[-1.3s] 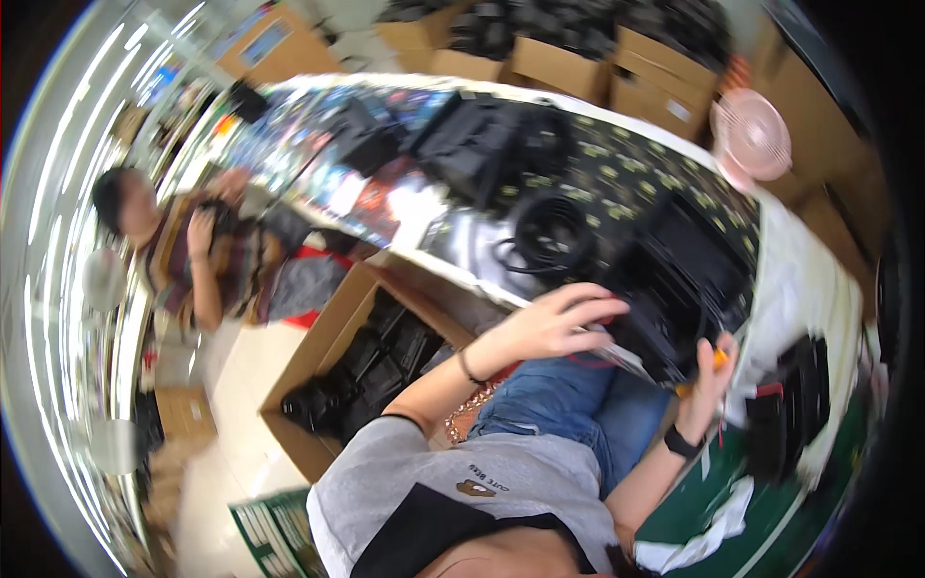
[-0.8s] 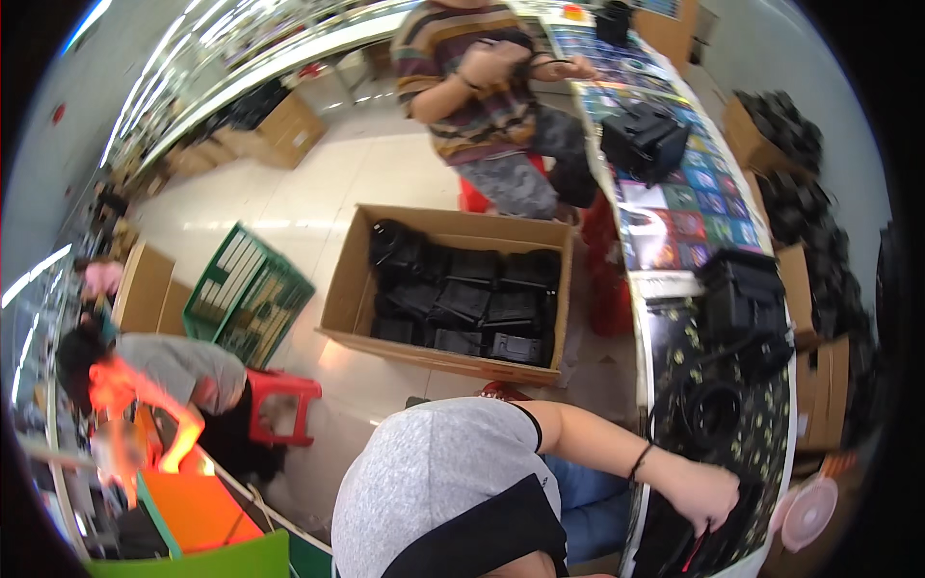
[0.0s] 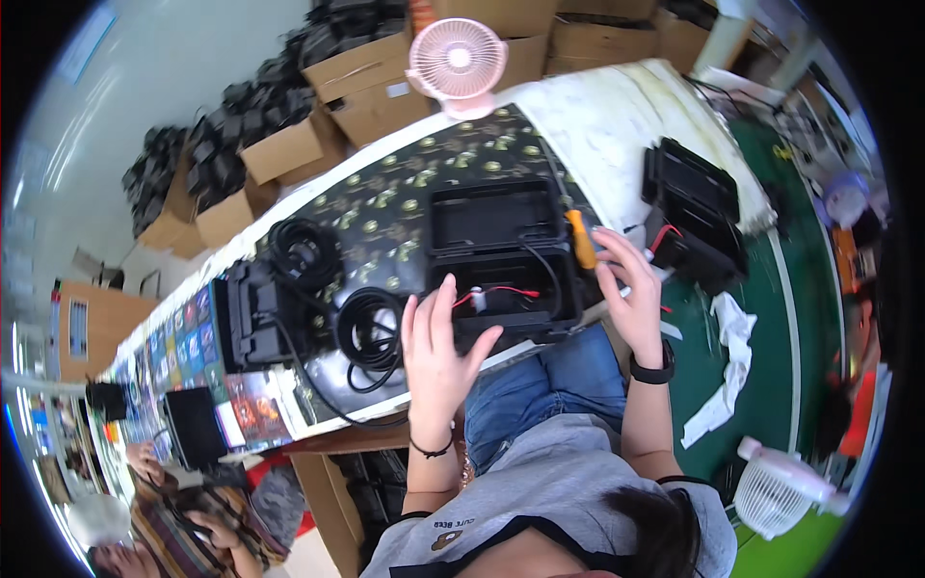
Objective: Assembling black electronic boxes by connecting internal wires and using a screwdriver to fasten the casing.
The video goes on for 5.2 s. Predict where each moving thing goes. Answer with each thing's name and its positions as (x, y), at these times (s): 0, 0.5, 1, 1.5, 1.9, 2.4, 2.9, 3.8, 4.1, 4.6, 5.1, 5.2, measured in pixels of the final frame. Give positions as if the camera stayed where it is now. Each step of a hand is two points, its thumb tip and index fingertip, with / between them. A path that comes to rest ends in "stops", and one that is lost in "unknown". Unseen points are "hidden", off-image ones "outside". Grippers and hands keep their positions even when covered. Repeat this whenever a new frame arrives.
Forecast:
open black plastic case with red wire: (500, 263) (479, 273) (460, 273) (468, 299) (473, 288) (472, 286) (476, 290) (481, 278) (482, 282) (479, 296) stops
orange-handled screwdriver: (572, 217) (572, 217) (572, 217) (568, 209) (551, 230) (561, 240) (575, 249) (585, 239) (584, 251) (584, 263) stops
left hand: (500, 330)/(457, 282) (479, 344)/(443, 330) (451, 351)/(421, 340) (472, 385)/(457, 386) (476, 372)/(451, 384) (472, 374)/(448, 363) (512, 391)/(461, 357) (551, 362)/(545, 330) (511, 388)/(484, 376) (457, 399)/(449, 398) (469, 412)/(454, 401) (474, 427)/(454, 403)
right hand: (603, 264)/(598, 232) (688, 291)/(682, 277) (628, 291)/(619, 277) (576, 236)/(575, 206) (540, 261)/(536, 239) (547, 279)/(547, 251) (550, 289)/(559, 259) (556, 280)/(555, 238) (552, 294)/(562, 260) (554, 305)/(569, 278) stops

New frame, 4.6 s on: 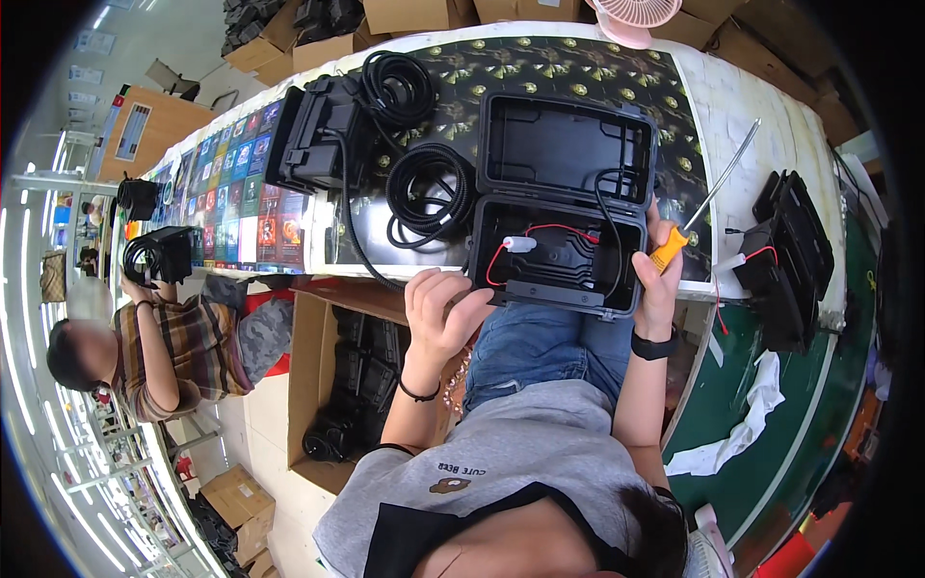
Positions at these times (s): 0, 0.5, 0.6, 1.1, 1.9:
left hand: (490, 300)/(485, 292) (498, 317)/(489, 298) (498, 334)/(489, 300) (515, 277)/(513, 245) (494, 254)/(485, 225)
right hand: (633, 255)/(658, 239) (634, 254)/(657, 238) (633, 251)/(657, 237) (667, 249)/(683, 217) (682, 317)/(699, 294)

